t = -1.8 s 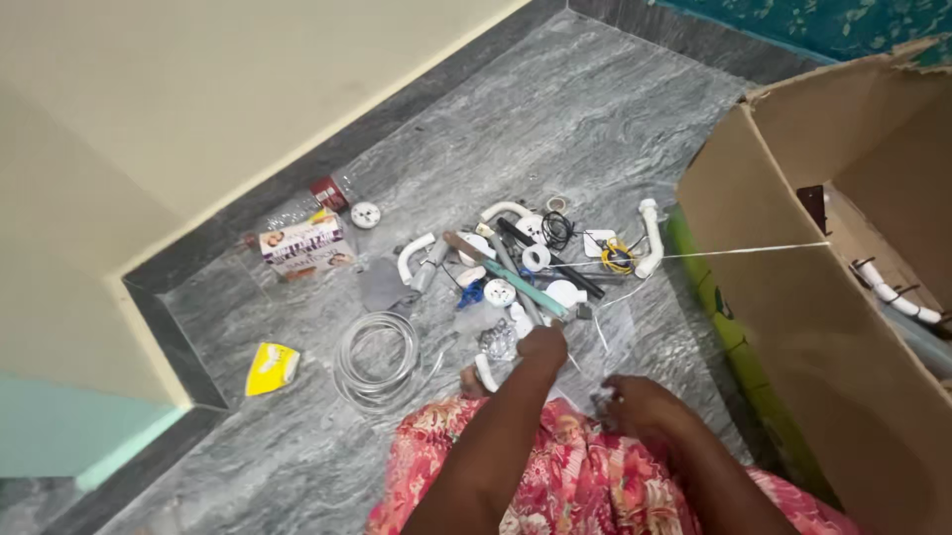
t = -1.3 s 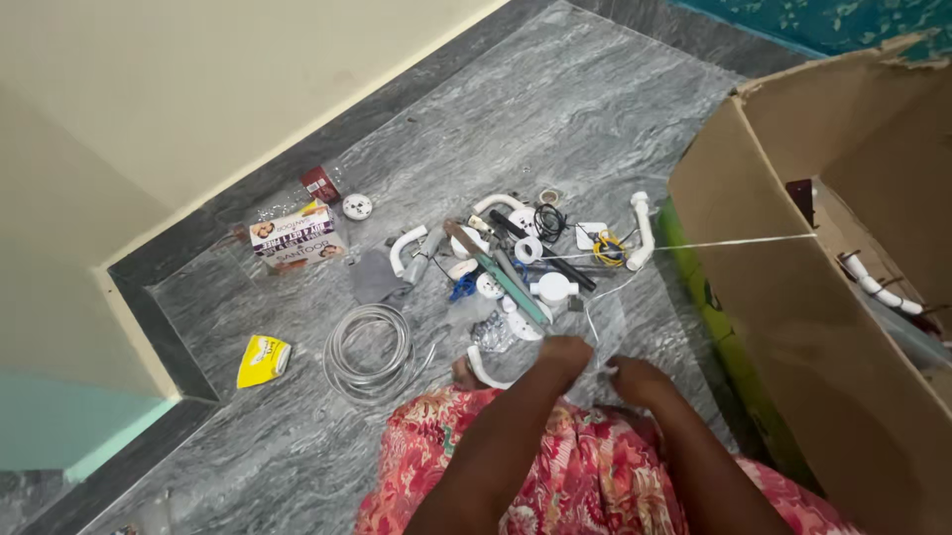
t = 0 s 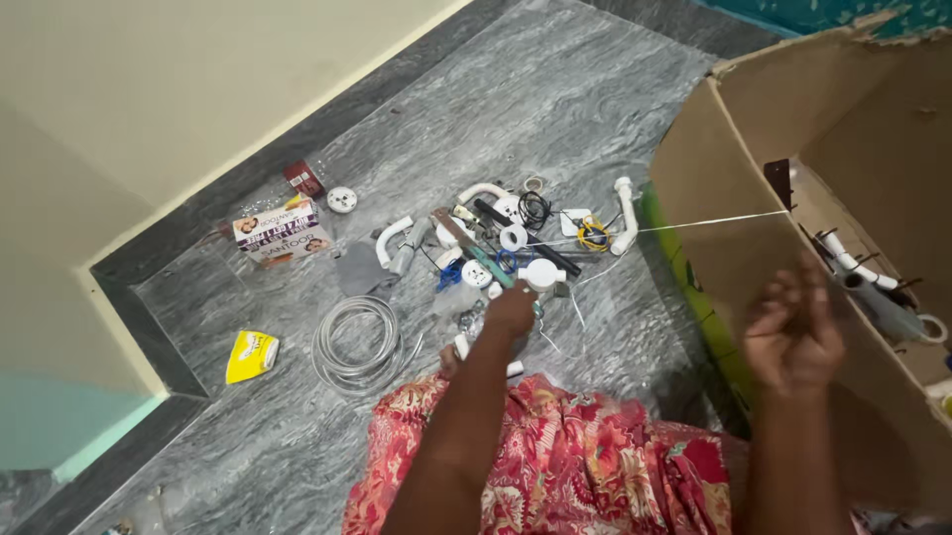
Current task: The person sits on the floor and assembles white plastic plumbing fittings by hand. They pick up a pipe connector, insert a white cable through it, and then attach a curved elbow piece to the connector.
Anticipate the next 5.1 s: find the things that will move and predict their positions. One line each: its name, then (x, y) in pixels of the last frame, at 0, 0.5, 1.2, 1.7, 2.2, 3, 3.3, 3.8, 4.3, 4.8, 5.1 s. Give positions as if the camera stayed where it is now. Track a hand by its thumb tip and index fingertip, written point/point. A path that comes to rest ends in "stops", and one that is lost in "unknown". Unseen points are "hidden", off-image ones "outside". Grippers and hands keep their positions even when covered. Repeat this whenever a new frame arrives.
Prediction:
green pipe with rusty strip: (488, 263) (484, 273) (572, 267) (889, 270) (857, 291) stops
white round junction box: (541, 273) (541, 273) (541, 273) (545, 272) (540, 275) (546, 287) (584, 270) (629, 303) (629, 338) outside (905, 293)
left hand: (525, 309)/(529, 301) (530, 325)/(532, 324) (627, 327)/(625, 327) (555, 286)/(550, 272) (532, 299)/(534, 286) (532, 295)/(527, 284) (560, 265)/(559, 268) (592, 298)/(596, 298) (562, 338)/(545, 316) (535, 320)/(516, 302) (532, 314)/(515, 297)
right hand: (820, 294)/(803, 272) (659, 313)/(648, 295) (642, 311)/(607, 315) (834, 312)/(803, 263) (665, 391)/(652, 290) (636, 358)/(641, 285) (632, 321)/(648, 292) (643, 324)/(644, 289) (641, 356)/(642, 327) (835, 350)/(769, 285) (809, 346)/(758, 286)

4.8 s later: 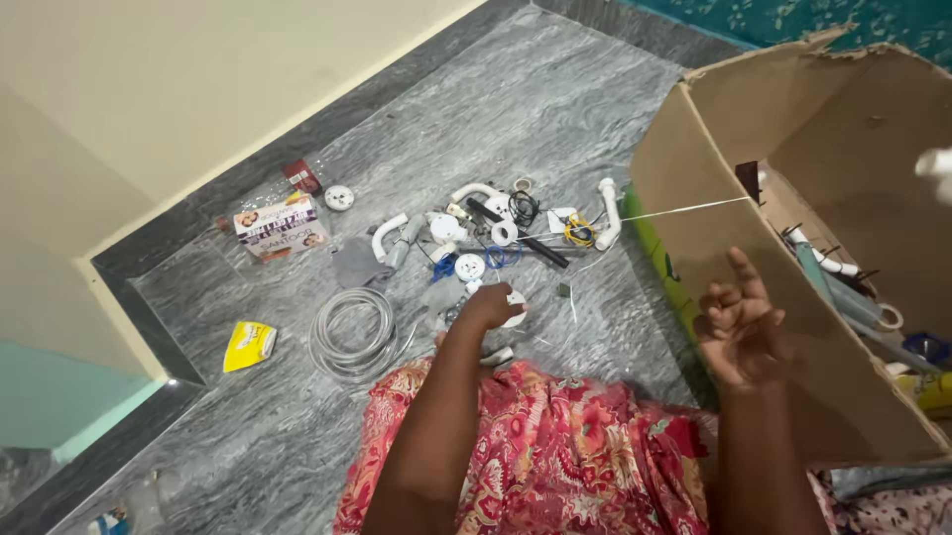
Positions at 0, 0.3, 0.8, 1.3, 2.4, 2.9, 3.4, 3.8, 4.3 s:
white round junction box: (937, 171) (856, 275) stops
flat white round cover plate: (512, 308) (510, 306) (512, 305) (497, 304) (598, 331) (856, 105) (774, 214) stops
translucent plastic bag: (442, 296) (442, 296) (442, 296) (442, 296) (442, 296) (442, 296) (487, 298) (526, 300) (577, 303)
left hand: (526, 309)/(508, 293) (523, 304)/(506, 288) (518, 317)/(510, 309) (514, 313)/(512, 300) (563, 281)/(558, 286) (530, 282)/(524, 282) (458, 275)/(443, 258) (475, 302)/(470, 299) (566, 299)/(574, 282)
right hand: (790, 314)/(735, 262) (769, 314)/(726, 265) (576, 481)/(533, 469) (560, 372)/(561, 345) (603, 330)/(613, 310) (749, 291)/(768, 257) (691, 286)/(695, 258) (658, 296)/(655, 274) (581, 349)/(589, 311)

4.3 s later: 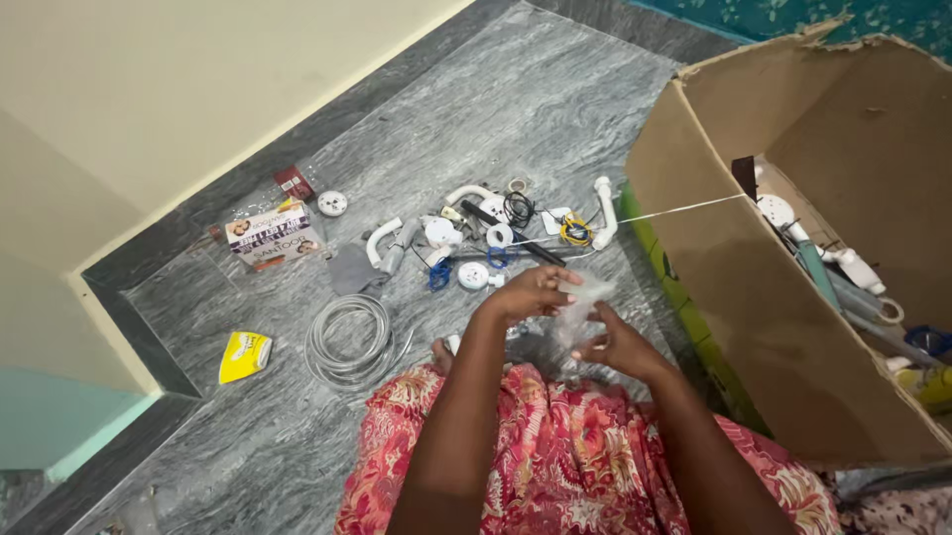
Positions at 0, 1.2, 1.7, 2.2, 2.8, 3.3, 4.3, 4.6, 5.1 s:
translucent plastic bag: (577, 305) (821, 93) (782, 160) stops
clear packet of metal hardware: hidden hidden (531, 335) (617, 320) (726, 281) (836, 241) stops
white curved elbow pipe: (455, 345) (455, 345) (455, 345) (455, 345) (452, 351) (456, 331) (904, 186) hidden hidden
left hand: (566, 302)/(574, 284) (508, 311)/(504, 306) (541, 336)/(533, 327) (564, 296)/(555, 292) (476, 332)/(468, 319) (486, 315)/(484, 312) (512, 275)/(503, 278) (498, 264)/(490, 266) (481, 306)/(477, 302)
right hand: (582, 350)/(590, 313) (713, 315)/(692, 250) (623, 314)/(622, 295) (663, 308)/(659, 306) (639, 298)/(633, 282) (636, 305)/(631, 292) (759, 288)/(729, 268) (738, 284)/(699, 282) (602, 363)/(603, 340)

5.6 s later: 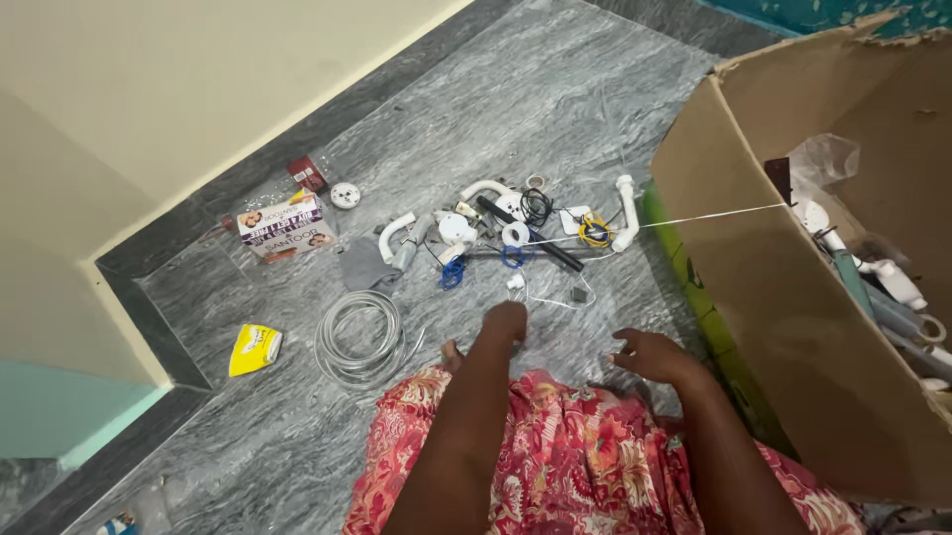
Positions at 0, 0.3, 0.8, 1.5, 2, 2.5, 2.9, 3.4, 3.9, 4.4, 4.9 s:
white round ceiling rose: (509, 330) (522, 343) (599, 340) outside outside stops
small white plastic connector: (515, 281) (515, 281) (515, 281) (515, 281) (519, 279) (544, 312) (623, 342) hidden hidden hidden hidden
dark grey straight pipe: (535, 253) (535, 253) (535, 253) (535, 253) (535, 253) (535, 253) (535, 253) (535, 253) (535, 253) (539, 262) (548, 324)
white thread tape spool: (515, 233) (515, 233) (515, 233) (515, 233) (515, 233) (515, 233) (515, 233) (515, 233) (515, 233) (515, 240) (523, 279)
left hand: (518, 332)/(515, 322) (519, 315)/(518, 315) (586, 343)/(578, 328) (523, 309)/(514, 300) (523, 313)/(526, 284) (533, 318)/(532, 311) (608, 350)/(602, 334) (548, 346)/(530, 330) (522, 263)/(523, 243) (514, 268)/(520, 255) (537, 330)/(541, 325)
right hand: (612, 362)/(617, 336) (614, 365)/(619, 339) (608, 359)/(618, 325) (685, 311)/(676, 286) (607, 354)/(608, 330) (611, 356)/(613, 334) (616, 332)/(617, 332) (695, 301)/(669, 291) (571, 386)/(570, 365) (577, 381)/(576, 359) (594, 379)/(596, 353)

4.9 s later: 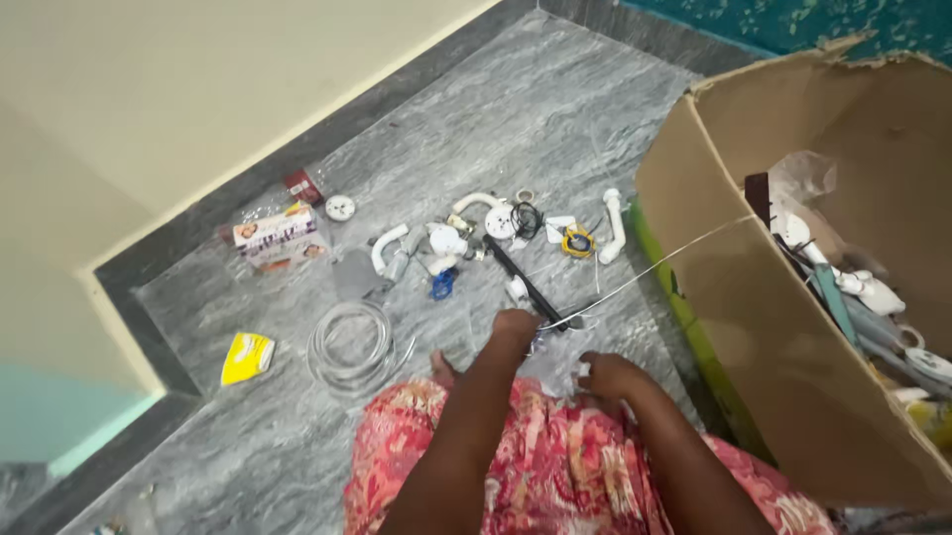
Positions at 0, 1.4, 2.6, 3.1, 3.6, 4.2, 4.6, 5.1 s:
dark grey straight pipe: (535, 330) (528, 333) (544, 334) (541, 327) (531, 344) (598, 324) (569, 329) (856, 285)
left hand: (525, 336)/(530, 331) (568, 313)/(577, 296) (585, 359)/(596, 346) (515, 340)/(515, 335) (531, 355)/(527, 354) (569, 344)/(572, 361) (524, 333)/(538, 347) (479, 259)/(495, 259)
right hand: (580, 383)/(583, 358) (603, 347)/(595, 340) (622, 353)/(617, 320) (618, 321)/(632, 292) (632, 336)/(639, 320) (647, 329)/(671, 296) (650, 326)/(658, 303) (797, 295)/(777, 299)

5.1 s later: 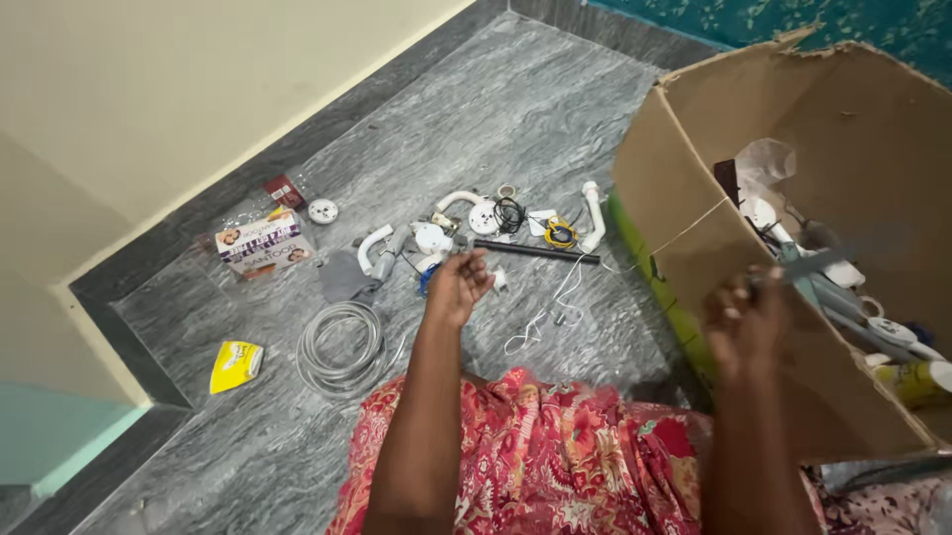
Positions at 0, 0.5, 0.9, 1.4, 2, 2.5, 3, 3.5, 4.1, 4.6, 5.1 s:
dark grey straight pipe: (826, 259) (815, 266) (807, 273) stops
white thread tape spool: (498, 278) (498, 278) (498, 278) (499, 278) (587, 298) (539, 286) (548, 282) (587, 344) (565, 306) (580, 350) (568, 343)
left hand: (466, 256)/(481, 255) (453, 255)/(465, 255) (489, 284)/(488, 278) (507, 299)/(510, 282) (580, 305)/(572, 294) (517, 274)/(536, 282) (531, 279)/(537, 283) (573, 331)/(585, 328) (559, 312)/(555, 295) (569, 338)/(575, 326) (563, 335)/(563, 319)
right hand: (772, 272)/(754, 278) (801, 279)/(769, 278) (605, 332)/(602, 320) (590, 359)/(591, 341) (584, 329)/(595, 281) (585, 341)/(580, 339) (592, 354)/(585, 349) (605, 315)/(602, 309) (584, 326)/(582, 317) stops

